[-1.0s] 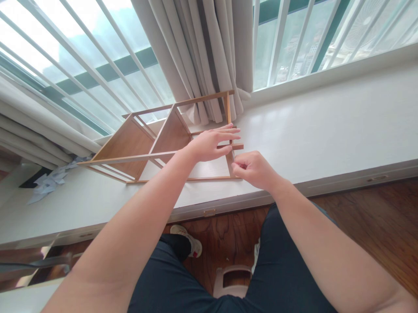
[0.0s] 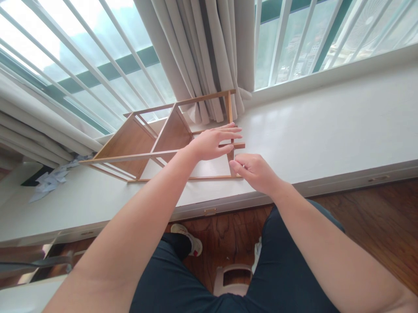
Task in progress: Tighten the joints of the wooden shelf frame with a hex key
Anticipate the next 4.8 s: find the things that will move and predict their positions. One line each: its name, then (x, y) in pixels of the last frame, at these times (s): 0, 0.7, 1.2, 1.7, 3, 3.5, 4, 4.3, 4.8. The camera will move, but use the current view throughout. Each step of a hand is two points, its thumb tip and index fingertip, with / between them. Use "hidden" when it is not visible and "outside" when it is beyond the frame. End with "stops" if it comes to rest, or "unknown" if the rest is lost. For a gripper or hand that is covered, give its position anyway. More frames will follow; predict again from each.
right hand: (230, 162)/(240, 175) (232, 163)/(235, 176) (233, 162)/(231, 177) (234, 162)/(231, 174) (234, 162)/(233, 174) (232, 167)/(236, 180) (237, 169)/(248, 175) (236, 167)/(248, 173) (233, 165)/(245, 173)

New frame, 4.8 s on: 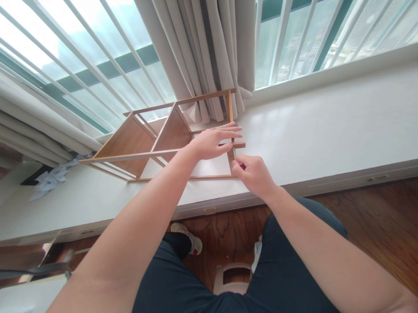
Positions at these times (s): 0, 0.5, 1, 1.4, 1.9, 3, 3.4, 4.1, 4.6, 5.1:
right hand: (234, 164)/(246, 172) (231, 158)/(233, 171) (233, 157)/(231, 171) (234, 158)/(232, 171) (231, 162)/(232, 174) (233, 166)/(247, 170) (235, 165)/(249, 168) (234, 165)/(246, 170) (235, 163)/(247, 172) (233, 159)/(239, 175)

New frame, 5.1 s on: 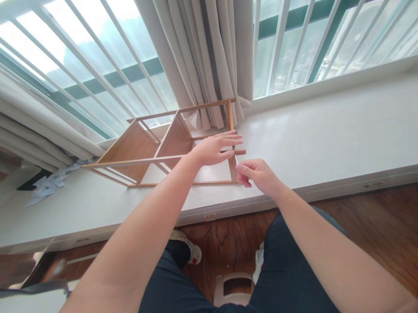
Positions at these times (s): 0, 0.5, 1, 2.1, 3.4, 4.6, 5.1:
right hand: (235, 165)/(241, 180) (236, 164)/(235, 176) (236, 163)/(235, 177) (237, 172)/(250, 176) (236, 168)/(251, 175) (235, 163)/(237, 177) (236, 162)/(238, 177)

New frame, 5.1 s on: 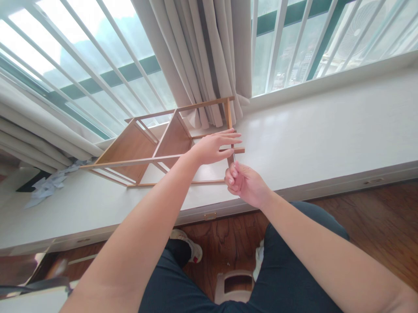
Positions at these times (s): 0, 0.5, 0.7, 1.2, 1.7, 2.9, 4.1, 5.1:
small metal hex key: (234, 160) (232, 165) (233, 168) (234, 161) (234, 160) (234, 158) (231, 161) (235, 157)
right hand: (234, 161)/(236, 176) (226, 172)/(235, 187) (228, 174)/(241, 184) (233, 168)/(248, 175) (232, 167)/(247, 173) (233, 158)/(235, 173) (229, 164)/(239, 178) (235, 160)/(247, 170)

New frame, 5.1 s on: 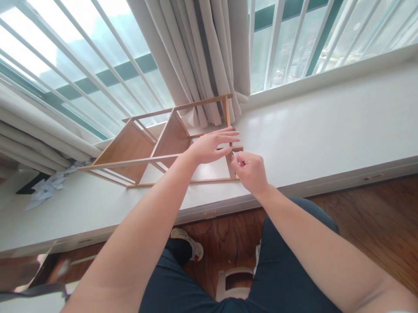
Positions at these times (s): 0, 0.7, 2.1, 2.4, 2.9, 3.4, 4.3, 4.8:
right hand: (234, 158)/(246, 169) (233, 158)/(244, 168) (231, 149)/(230, 169) (231, 151)/(231, 168) (236, 148)/(231, 171) (221, 157)/(226, 175) (227, 161)/(230, 175) (229, 158)/(236, 173)

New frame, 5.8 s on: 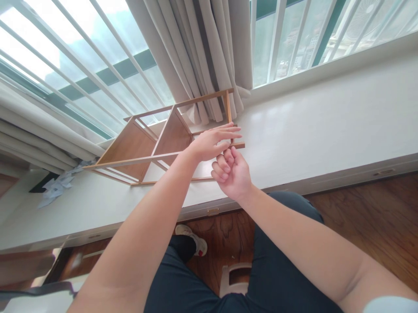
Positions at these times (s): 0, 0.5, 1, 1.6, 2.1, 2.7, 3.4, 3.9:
right hand: (230, 145)/(232, 162) (227, 148)/(229, 165) (226, 154)/(226, 164) (231, 157)/(234, 166) (228, 155)/(233, 164) (231, 150)/(233, 161) (221, 158)/(225, 168) (232, 156)/(235, 168)

